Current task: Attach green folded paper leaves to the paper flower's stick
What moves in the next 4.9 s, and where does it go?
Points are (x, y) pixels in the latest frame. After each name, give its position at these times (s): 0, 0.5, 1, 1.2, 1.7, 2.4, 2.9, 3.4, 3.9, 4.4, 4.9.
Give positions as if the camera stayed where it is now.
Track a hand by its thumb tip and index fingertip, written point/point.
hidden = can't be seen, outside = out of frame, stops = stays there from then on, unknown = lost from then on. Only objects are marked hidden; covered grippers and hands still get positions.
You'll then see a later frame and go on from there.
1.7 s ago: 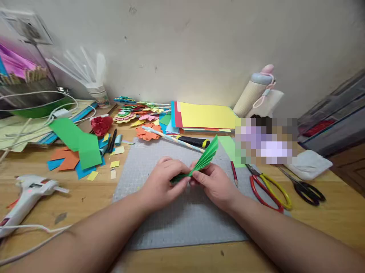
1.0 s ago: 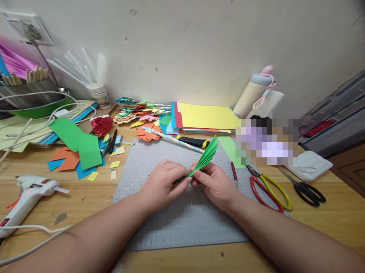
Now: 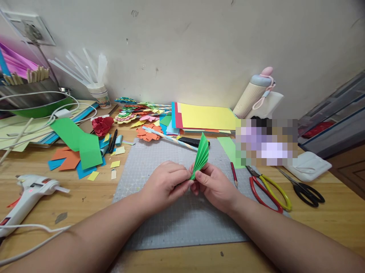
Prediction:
green pleated paper leaf: (198, 165) (194, 164) (191, 168) (191, 169) (189, 157) (191, 157) (186, 162) (188, 164) (185, 164) (184, 167) (183, 170)
left hand: (192, 183)/(191, 188) (186, 182)/(189, 186) (185, 188)/(187, 196) (187, 188)/(188, 195) (186, 173)/(183, 176) (186, 173)/(186, 173) (186, 177)/(190, 175) (189, 183)/(192, 179) (194, 193)/(191, 192) (196, 197)/(194, 194) (188, 185)/(191, 187)
right hand: (194, 171)/(192, 174) (191, 173)/(186, 174) (191, 178)/(190, 180) (190, 180)/(186, 180) (194, 168)/(193, 172) (196, 165)/(198, 165) (191, 177)/(187, 156) (189, 180)/(190, 154) (186, 182)/(187, 155) (187, 182)/(180, 163) (187, 181)/(179, 163)

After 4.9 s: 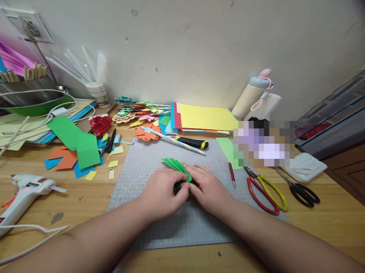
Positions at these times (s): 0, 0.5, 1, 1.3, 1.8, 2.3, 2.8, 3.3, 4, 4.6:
green pleated paper leaf: (182, 171) (183, 166) (184, 165) (184, 164) (179, 161) (180, 162) (184, 161) (187, 167) stops
left hand: (187, 185)/(189, 187) (162, 155)/(166, 153) (163, 151)/(171, 151) (191, 178)/(188, 155) (182, 169)/(184, 151) (184, 173)/(186, 154) (185, 168)/(185, 171) (185, 166)/(187, 168) (185, 167)/(182, 173) (190, 172)/(192, 167)
right hand: (185, 182)/(178, 164) (189, 177)/(185, 157) (192, 176)/(185, 160) (193, 173)/(183, 159) (189, 181)/(186, 171) (189, 180)/(189, 183) (191, 169)/(184, 183) (192, 166)/(180, 181) (194, 166)/(182, 184) (194, 166)/(187, 183)

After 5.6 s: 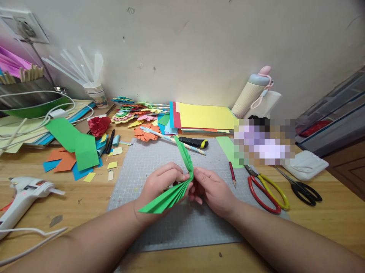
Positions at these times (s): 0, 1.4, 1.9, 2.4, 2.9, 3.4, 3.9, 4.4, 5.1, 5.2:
green pleated paper leaf: (184, 184) (192, 193) (190, 183) (189, 188) (190, 184) (198, 196) (193, 202) (192, 203) (200, 206) (200, 206)
left hand: (190, 186)/(188, 185) (191, 174)/(189, 178) (185, 168)/(190, 175) (188, 175)/(184, 182) (188, 174)/(187, 185) (190, 185)/(183, 186) (189, 187)/(182, 187) (190, 186)/(183, 187) (194, 194)/(182, 195) (194, 195)/(183, 195)
right hand: (194, 168)/(188, 185) (184, 182)/(183, 190) (188, 179)/(187, 186) (188, 182)/(185, 194) (188, 183)/(188, 193) (188, 179)/(186, 184) (191, 179)/(188, 180) (191, 179)/(190, 180) (192, 185)/(195, 190) (192, 185)/(195, 190)

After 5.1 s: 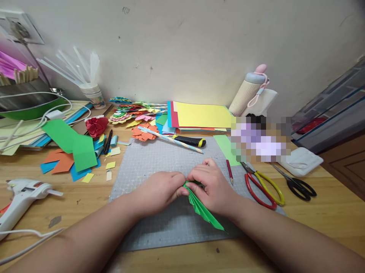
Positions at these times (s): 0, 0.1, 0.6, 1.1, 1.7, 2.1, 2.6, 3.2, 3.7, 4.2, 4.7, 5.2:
green pleated paper leaf: (197, 203) (197, 203) (197, 203) (194, 194) (196, 196) (195, 195) (191, 192) (183, 165) (185, 161) (188, 164) (192, 161) (191, 163)
left hand: (191, 192)/(180, 193) (191, 193)/(180, 194) (191, 191)/(181, 191) (188, 190)/(185, 181) (190, 191)/(183, 186) (190, 193)/(179, 186) (190, 196)/(180, 191) (177, 165)/(166, 175) (174, 160)/(165, 174) (178, 167)/(173, 180) (185, 174)/(184, 173) (188, 182)/(182, 180)
right hand: (189, 183)/(192, 188) (189, 183)/(192, 188) (190, 181)/(192, 188) (186, 176)/(187, 172) (186, 179)/(186, 177) (188, 177)/(188, 177) (185, 183)/(187, 185) (186, 173)/(186, 164) (193, 166)/(198, 159) (195, 166)/(184, 157) (197, 160)/(189, 150) (194, 165)/(189, 153)

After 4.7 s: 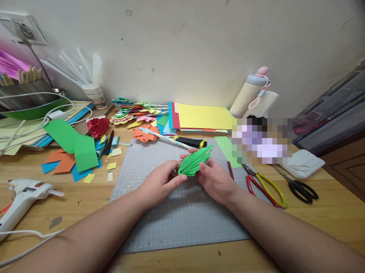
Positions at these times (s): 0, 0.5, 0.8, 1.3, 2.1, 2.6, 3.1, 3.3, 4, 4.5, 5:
green pleated paper leaf: (193, 162) (193, 164) (192, 165) (194, 164) (190, 161) (189, 163) (184, 166) (183, 166) (183, 163) (178, 162) (173, 164)
left hand: (186, 175)/(186, 174) (189, 183)/(183, 181) (190, 185)/(183, 185) (189, 181)/(184, 186) (186, 177)/(175, 181) (188, 177)/(179, 181) (184, 166)/(181, 173) (181, 165)/(182, 169) (183, 168)/(183, 173) (186, 172)/(183, 182) (186, 173)/(184, 179)
right hand: (199, 162)/(191, 152) (196, 166)/(190, 154) (195, 168)/(190, 155) (195, 171)/(190, 155) (199, 162)/(195, 157) (194, 162)/(193, 167) (186, 170)/(188, 174) (190, 170)/(187, 167) (192, 164)/(183, 183) (191, 168)/(181, 185) (188, 170)/(185, 185)

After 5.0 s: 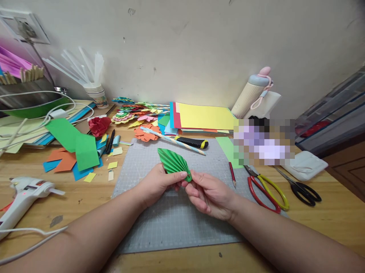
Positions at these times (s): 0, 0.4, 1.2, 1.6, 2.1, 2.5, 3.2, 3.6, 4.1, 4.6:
left hand: (188, 173)/(186, 180) (188, 172)/(184, 180) (188, 173)/(186, 179) (179, 161)/(185, 167) (185, 166)/(178, 177) (186, 166)/(180, 176) (190, 169)/(182, 181) (185, 164)/(179, 174) (188, 167)/(179, 181) (187, 166)/(179, 179)
right hand: (190, 170)/(186, 185) (187, 178)/(182, 189) (185, 180)/(184, 189) (186, 179)/(181, 187) (187, 173)/(181, 188) (190, 173)/(195, 194) (194, 175)/(202, 196) (190, 169)/(191, 186) (193, 169)/(198, 193) (192, 170)/(199, 186)

